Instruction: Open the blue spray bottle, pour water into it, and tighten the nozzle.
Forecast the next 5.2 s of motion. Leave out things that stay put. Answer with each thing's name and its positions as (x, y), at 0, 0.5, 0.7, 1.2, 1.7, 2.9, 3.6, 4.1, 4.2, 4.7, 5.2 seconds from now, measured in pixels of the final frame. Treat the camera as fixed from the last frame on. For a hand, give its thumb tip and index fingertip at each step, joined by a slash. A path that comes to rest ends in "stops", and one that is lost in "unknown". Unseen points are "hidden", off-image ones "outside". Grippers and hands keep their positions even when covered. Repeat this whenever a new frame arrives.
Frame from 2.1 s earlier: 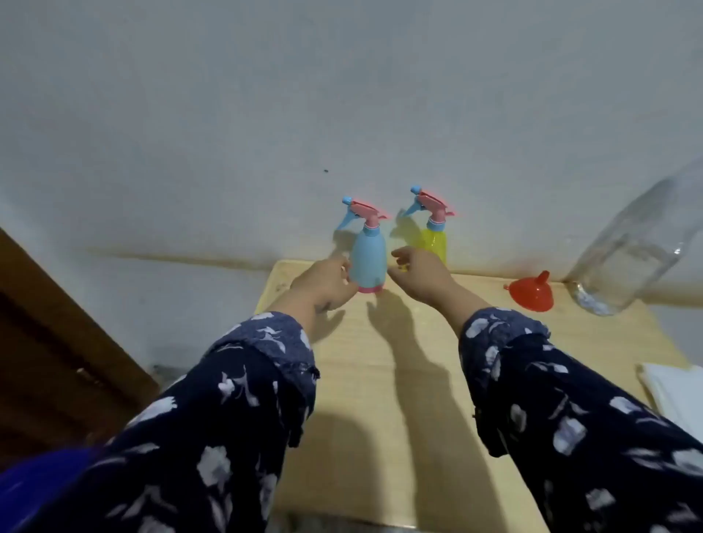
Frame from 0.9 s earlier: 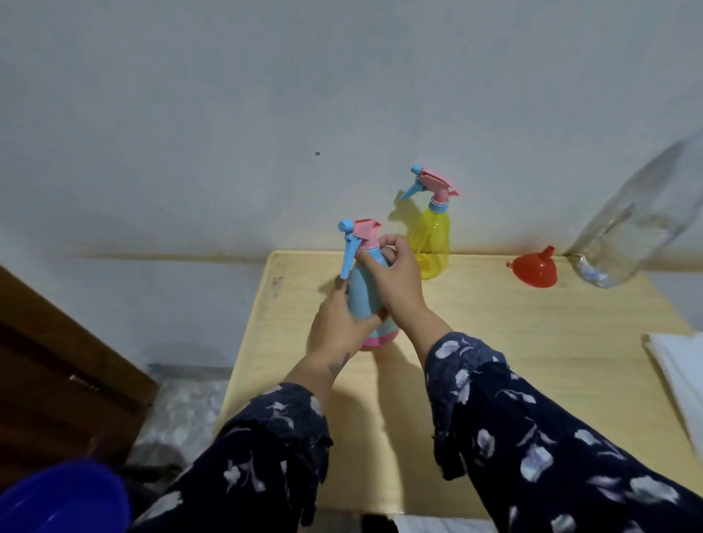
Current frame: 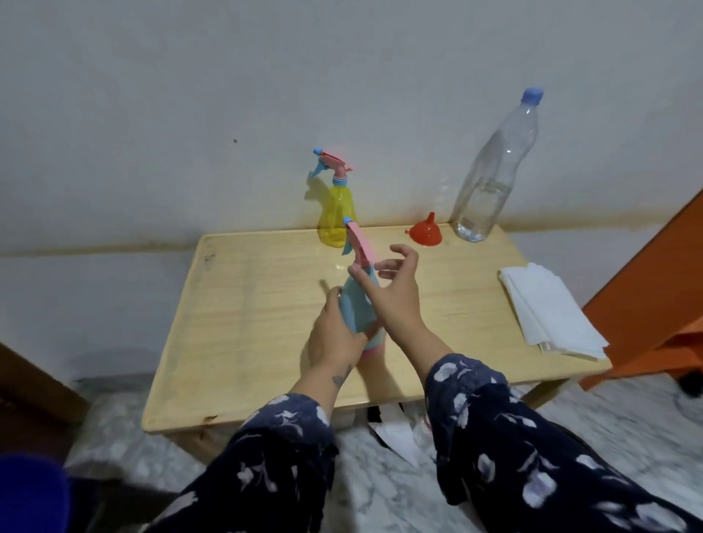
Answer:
blue spray bottle body: (360, 309) (377, 324) (377, 324) (376, 324) (380, 326) (378, 326) (376, 324) stops
pink and blue spray nozzle: (359, 243) (392, 224) (432, 180) (420, 307) (416, 312) stops
red funnel: (426, 231) (426, 231) (426, 231) (426, 231) (426, 231) (429, 237) (414, 255) (373, 276) (372, 275) (383, 278) (383, 278)
left hand: (371, 326)/(342, 287) (400, 339)/(363, 305) (397, 339)/(360, 305) (395, 339)/(358, 306) (397, 339)/(368, 302) (398, 338)/(361, 303) (396, 342)/(360, 307) (391, 343)/(357, 309) (391, 341)/(356, 307) (330, 309)/(329, 283) (426, 196)/(421, 186)
right hand: (354, 266)/(386, 247) (396, 251)/(404, 220) (431, 206)/(448, 176) (430, 318)/(432, 301) (446, 272)/(447, 261) (422, 245)/(439, 223) (400, 247)/(408, 220) (350, 291)/(361, 251) (348, 290)/(362, 250) (405, 234)/(405, 226) (485, 216)/(484, 205)

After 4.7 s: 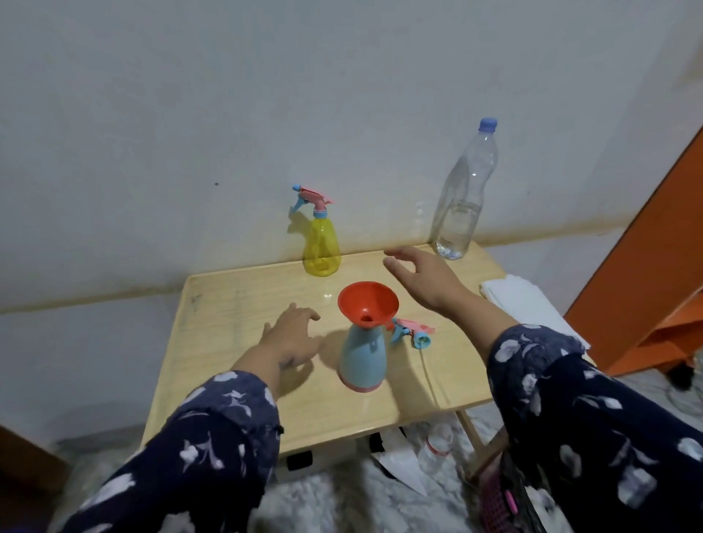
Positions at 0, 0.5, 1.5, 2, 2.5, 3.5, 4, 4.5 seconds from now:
clear plastic water bottle: (466, 193) (466, 193) (471, 187) (487, 216) (506, 274) (519, 278) stops
blue bottle cap: (488, 124) (488, 124) (481, 128) (504, 140) (533, 188) (557, 185) (559, 182) (572, 219)
left hand: (320, 338)/(318, 312) (402, 222)/(397, 213) (468, 220)/(459, 203) (482, 254)/(459, 233) (499, 320)/(477, 292) (552, 251)/(507, 199) (549, 253)/(509, 198) (545, 255)/(506, 200)
right hand: (385, 260)/(385, 252) (459, 236)/(457, 226) (463, 188)/(482, 164) (475, 216)/(501, 184) (495, 277)/(529, 235) (539, 183)/(536, 179) (535, 192)/(526, 187) (555, 228)/(544, 212)

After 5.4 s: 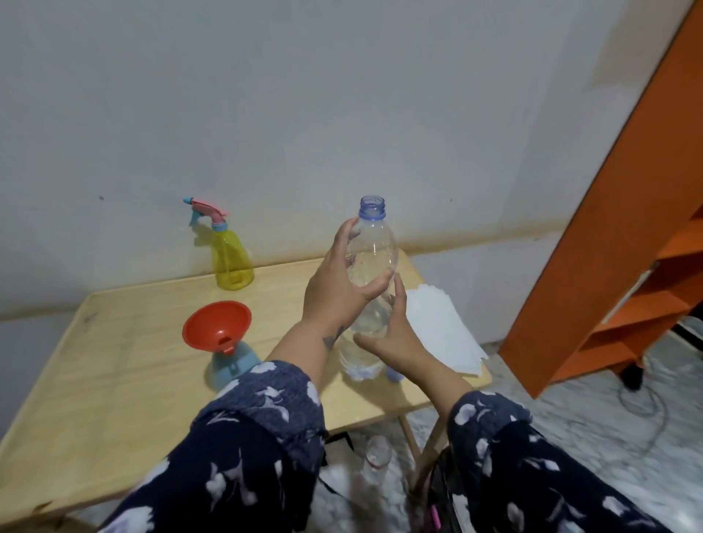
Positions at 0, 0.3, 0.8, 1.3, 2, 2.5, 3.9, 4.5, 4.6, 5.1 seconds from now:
clear plastic water bottle: (368, 290) (360, 290) (366, 309) (349, 369) (345, 328) (337, 319) (340, 311) (338, 308) stops
left hand: (394, 270)/(358, 217) (385, 267)/(345, 214) (282, 374)/(284, 390) (257, 370)/(204, 345) (244, 362)/(222, 339) stops
right hand: (354, 334)/(395, 272) (339, 299)/(398, 243) (346, 313)/(378, 234) (320, 366)/(293, 276) (322, 345)/(267, 271) (327, 333)/(262, 271) (332, 324)/(264, 265) (331, 319)/(260, 264) stops

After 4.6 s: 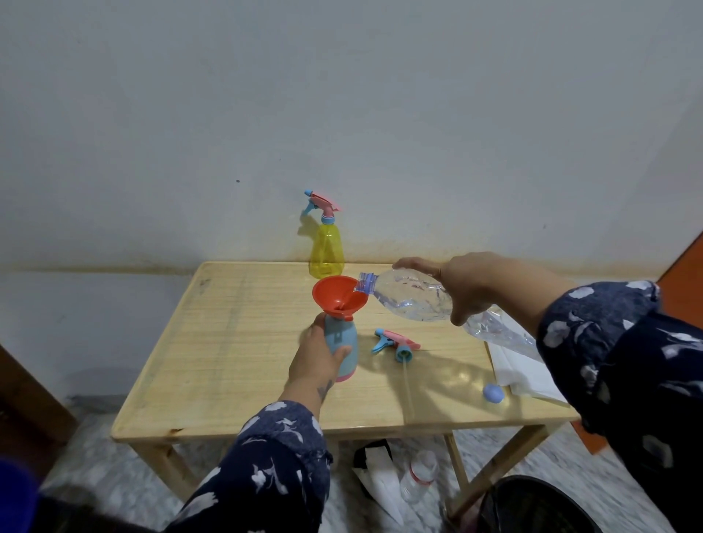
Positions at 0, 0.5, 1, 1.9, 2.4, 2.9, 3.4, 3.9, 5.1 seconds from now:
blue spray bottle body: (342, 346) (341, 346) (341, 347) (345, 345) (343, 344) (337, 345) (339, 335) (336, 307) (320, 315)
pink and blue spray nozzle: (397, 343) (397, 343) (397, 343) (397, 343) (397, 343) (397, 343) (397, 343) (397, 343) (380, 314)
red funnel: (341, 296) (341, 296) (341, 296) (341, 296) (341, 296) (341, 296) (360, 266) (401, 303) (392, 292)
clear plastic water bottle: (457, 308) (459, 307) (458, 308) (475, 254) stops
left hand: (348, 344)/(332, 318) (347, 344)/(330, 318) (347, 345)/(330, 321) (347, 347)/(327, 326) (352, 349)/(328, 322) (351, 350)/(329, 318) (359, 355)/(329, 311) (350, 321)/(324, 283) (339, 325)/(316, 286)
right hand: (456, 317)/(395, 255) (458, 315)/(398, 253) (447, 320)/(411, 244) (454, 252)/(510, 213) (476, 292)/(503, 250) (314, 321)/(373, 281) (342, 274)/(384, 259) (401, 296)/(414, 295) (383, 324)/(395, 309)

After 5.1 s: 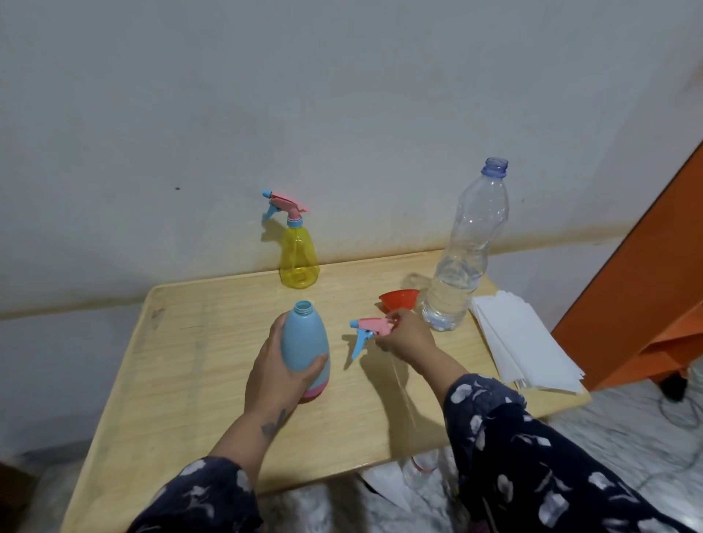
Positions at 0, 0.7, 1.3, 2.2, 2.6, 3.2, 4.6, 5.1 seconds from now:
blue spray bottle body: (305, 349) (315, 352) (308, 299) (303, 334) (293, 354) (285, 359) outside outside
pink and blue spray nozzle: (372, 330) (340, 145) (307, 203) (312, 249) (297, 276) (290, 280) (450, 436) (427, 482)
left hand: (328, 355)/(294, 311) (334, 358)/(306, 302) (331, 301)/(300, 252) (327, 336)/(300, 280) (313, 354)/(278, 301) (305, 357)/(266, 307) (311, 456)/(304, 445) (305, 475)/(295, 465)
right hand: (377, 341)/(386, 319) (339, 177)/(365, 148) (308, 225)/(329, 206) (292, 270)/(302, 227) (272, 290)/(295, 251) (273, 298)/(289, 244) (430, 414)/(418, 405) (400, 446)/(386, 440)

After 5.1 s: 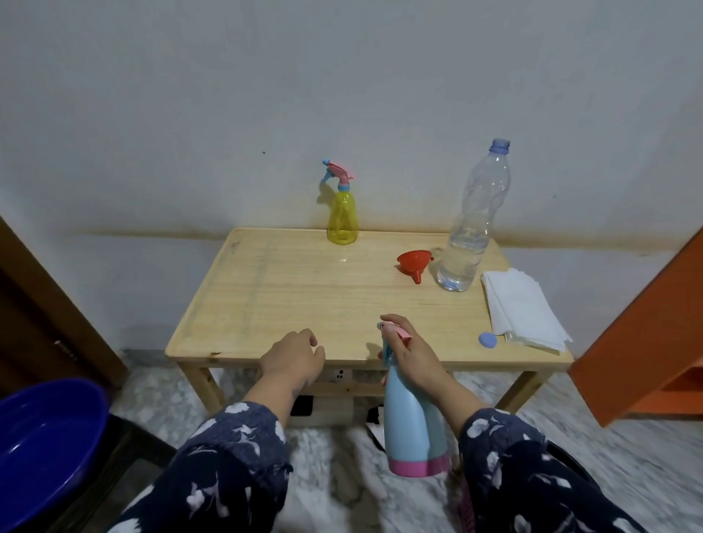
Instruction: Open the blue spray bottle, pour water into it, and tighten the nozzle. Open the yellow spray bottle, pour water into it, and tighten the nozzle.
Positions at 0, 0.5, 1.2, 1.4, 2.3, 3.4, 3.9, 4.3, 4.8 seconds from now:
blue spray bottle body: (414, 423) (375, 384) (283, 247) (286, 237) (296, 216) stops
pink and blue spray nozzle: (394, 334) (353, 304) (277, 182) (277, 177) (290, 178) stops
yellow spray bottle body: (343, 218) (343, 218) (343, 218) (343, 218) (343, 218) (339, 216) (325, 230) (316, 244) (321, 277)
pink and blue spray nozzle: (337, 174) (337, 174) (337, 174) (337, 174) (337, 174) (337, 170) (323, 178) (314, 178) (346, 179)
left hand: (319, 340)/(314, 339) (313, 318)/(304, 330) (301, 261)/(274, 244) (301, 252)/(278, 236) (301, 232)/(288, 206) (349, 224)/(329, 204) (335, 230)/(312, 209) (324, 250)/(298, 223) (326, 286)/(308, 253)
right hand: (384, 322)/(376, 322) (345, 296)/(339, 294) (264, 214)/(289, 214) (270, 223)/(291, 212) (288, 212)/(301, 198) (334, 182)/(343, 184) (319, 186)/(326, 188) (314, 193)/(317, 196) (345, 188)/(360, 170)

